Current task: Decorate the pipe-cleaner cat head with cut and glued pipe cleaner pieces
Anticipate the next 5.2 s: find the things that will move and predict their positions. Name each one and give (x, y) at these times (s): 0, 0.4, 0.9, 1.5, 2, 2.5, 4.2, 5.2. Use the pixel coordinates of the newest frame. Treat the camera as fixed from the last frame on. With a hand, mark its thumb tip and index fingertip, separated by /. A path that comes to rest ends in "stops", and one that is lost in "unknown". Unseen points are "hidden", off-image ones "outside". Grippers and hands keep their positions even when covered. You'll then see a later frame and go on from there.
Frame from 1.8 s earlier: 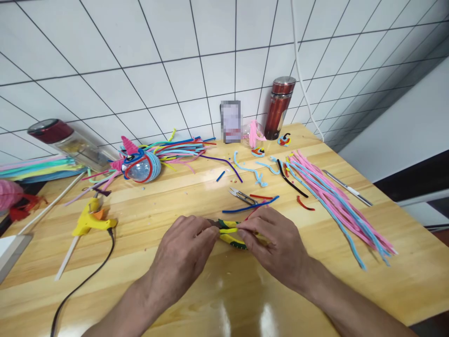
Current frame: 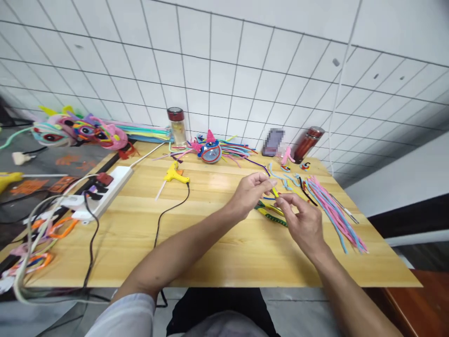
pipe-cleaner cat head with pink ears: (210, 151) (210, 151) (210, 151) (213, 150) (243, 175) (206, 153) hidden (223, 191)
yellow hot glue gun: (175, 174) (175, 174) (175, 174) (175, 174) (175, 174) (175, 174) (251, 196) (245, 206)
short yellow pipe cleaner piece: (275, 192) (272, 191) (232, 191) (226, 188) (226, 188) (226, 188) hidden hidden
left hand: (282, 179)/(269, 185) (277, 174)/(268, 182) (206, 162)/(206, 165) (206, 147)/(205, 154) unknown
right hand: (278, 198)/(274, 202) (280, 196)/(280, 199) (237, 185)/(237, 184) (214, 159)/(217, 151) (243, 191)/(248, 177) (223, 193)/(227, 174) (246, 209)/(241, 205) (241, 218)/(236, 216)

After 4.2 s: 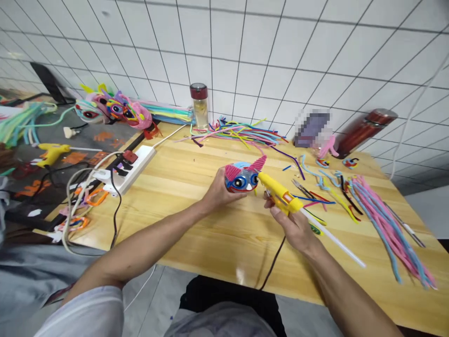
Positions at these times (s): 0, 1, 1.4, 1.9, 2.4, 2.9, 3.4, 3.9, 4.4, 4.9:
yellow hot glue gun: (280, 193) (265, 202) stops
right hand: (271, 207)/(265, 201) (264, 216)/(258, 213) (263, 215)/(258, 214) (263, 214)/(259, 214) stops

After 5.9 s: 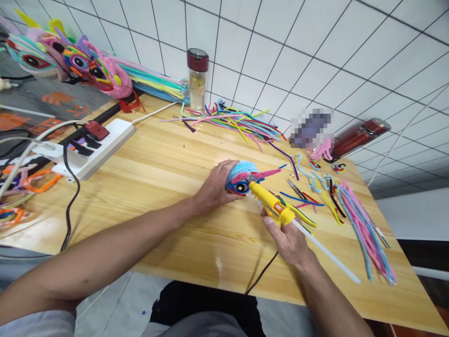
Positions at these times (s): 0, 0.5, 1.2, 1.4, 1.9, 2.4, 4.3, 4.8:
yellow hot glue gun: (272, 204) (276, 201) (277, 201) (276, 201) (276, 202) (279, 201) (282, 198) (279, 198)
right hand: (267, 214)/(262, 216) (268, 212)/(264, 215) (269, 212)/(265, 215) (267, 213)/(263, 215) (268, 214)/(264, 216) (271, 212)/(267, 214) (274, 208)/(270, 214) (273, 207)/(271, 214)

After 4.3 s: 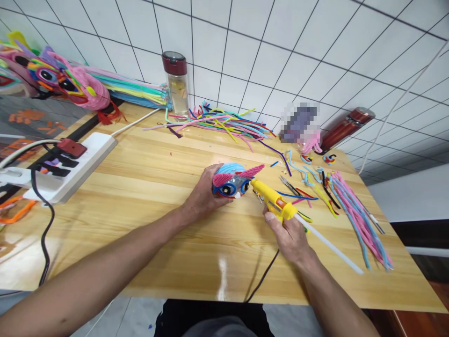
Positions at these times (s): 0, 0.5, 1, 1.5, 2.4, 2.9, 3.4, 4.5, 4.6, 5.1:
pipe-cleaner cat head with pink ears: (230, 181) (230, 181) (230, 181) (230, 181) (230, 181) (229, 181) (229, 181) (124, 75) (128, 77) (212, 167)
yellow hot glue gun: (274, 199) (271, 199) (274, 197) (273, 197) (273, 197) (274, 197) (273, 197) (188, 187) (171, 185) (167, 185)
left hand: (234, 198)/(224, 167) (233, 199)/(224, 167) (234, 198)/(226, 167) (233, 199)/(224, 166) (233, 199)/(224, 166) (233, 199)/(224, 166) (233, 200)/(224, 166) (165, 117)/(104, 70) (165, 123)/(107, 74) (227, 189)/(203, 160)
right hand: (266, 211)/(264, 216) (266, 209)/(265, 216) (269, 209)/(268, 217) (268, 208)/(269, 219) (268, 209)/(269, 219) (269, 209)/(268, 218) (269, 207)/(271, 219) (194, 199)/(195, 189) (177, 196)/(181, 185) (244, 180)/(246, 180)

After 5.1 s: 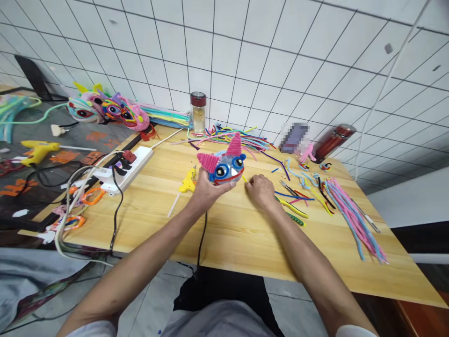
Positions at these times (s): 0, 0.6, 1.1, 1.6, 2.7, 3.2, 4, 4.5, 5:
pipe-cleaner cat head with pink ears: (227, 168) (241, 190) stops
short yellow pipe cleaner piece: (246, 180) (261, 185) (245, 186) (243, 187) (251, 185) (254, 184) (254, 183) (265, 180) (256, 184)
left hand: (237, 182)/(220, 163) (244, 206)/(237, 177) (245, 209)/(238, 177) (249, 209)/(239, 177) (238, 188)/(235, 177) (236, 188)/(232, 176) (234, 187)/(231, 177) unknown
right hand: (250, 182)/(251, 183) (272, 180)/(267, 182) (257, 185)/(252, 184) (256, 185)/(252, 185) (261, 187)/(259, 189) (258, 187)/(255, 189) (260, 190)/(256, 185) (266, 186)/(260, 183) (260, 187)/(252, 187)

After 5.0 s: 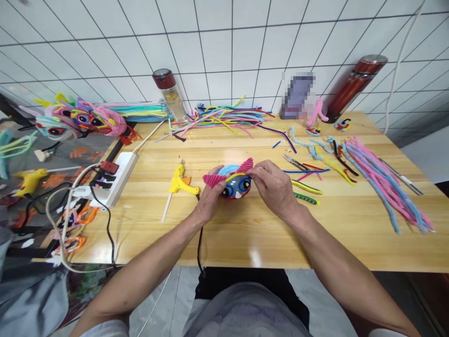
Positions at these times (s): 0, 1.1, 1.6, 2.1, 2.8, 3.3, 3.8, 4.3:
short yellow pipe cleaner piece: (237, 175) (234, 177) (235, 181) (233, 184) (235, 179) stops
left hand: (223, 180)/(221, 165) (229, 181)/(226, 166) (231, 183)/(228, 167) (231, 186)/(229, 167) (228, 182)/(227, 166) (228, 183)/(226, 167) (228, 182)/(226, 166) (231, 180)/(227, 166)
right hand: (253, 173)/(244, 174) (247, 176)/(242, 173) (241, 177)/(239, 175) (238, 179)/(239, 181) (248, 180)/(242, 177) (246, 181)/(242, 178) (244, 183)/(240, 180) (241, 186)/(236, 179)

